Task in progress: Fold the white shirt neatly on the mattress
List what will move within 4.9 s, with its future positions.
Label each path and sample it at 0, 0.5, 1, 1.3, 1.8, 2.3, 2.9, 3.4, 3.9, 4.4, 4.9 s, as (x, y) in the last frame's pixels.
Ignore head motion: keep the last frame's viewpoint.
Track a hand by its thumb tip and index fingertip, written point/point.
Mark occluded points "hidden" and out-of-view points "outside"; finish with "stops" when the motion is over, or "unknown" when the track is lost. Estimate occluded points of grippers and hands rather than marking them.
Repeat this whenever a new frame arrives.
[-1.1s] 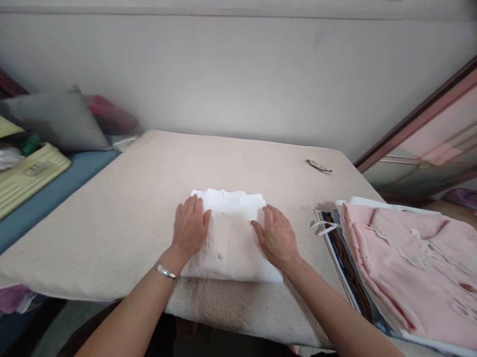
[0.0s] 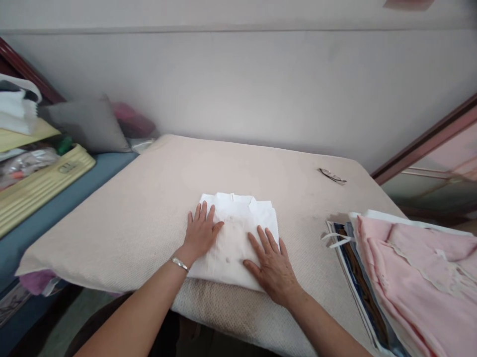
left hand: (220, 223)/(213, 207) (201, 211)/(196, 212) (200, 211)/(199, 208) (200, 208)/(200, 202) (211, 220)/(210, 210) stops
right hand: (245, 260)/(248, 235) (274, 235)/(278, 227) (269, 238)/(272, 238) stops

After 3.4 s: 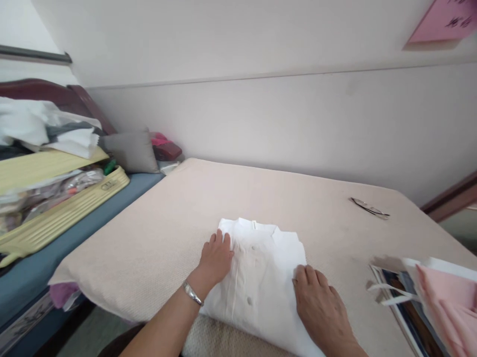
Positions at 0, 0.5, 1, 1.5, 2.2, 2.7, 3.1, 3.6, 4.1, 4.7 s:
folded white shirt: (260, 282) (260, 282) (260, 282) (260, 282) (260, 282) (260, 282) (260, 282) (258, 277) (277, 293) outside
left hand: (230, 251)/(229, 237) (231, 250)/(229, 237) (231, 251)/(229, 238) (231, 250)/(230, 238) (230, 250)/(230, 237) (226, 244)/(222, 246) (219, 251)/(214, 246) (219, 247)/(217, 251) (253, 259)/(243, 248) outside
right hand: (301, 282)/(300, 275) (301, 281)/(300, 276) (300, 280)/(300, 276) (301, 280)/(300, 276) (301, 280)/(301, 277) (299, 280)/(301, 279) (299, 281)/(300, 280) (298, 284)/(299, 289) (329, 281)/(325, 272) unknown

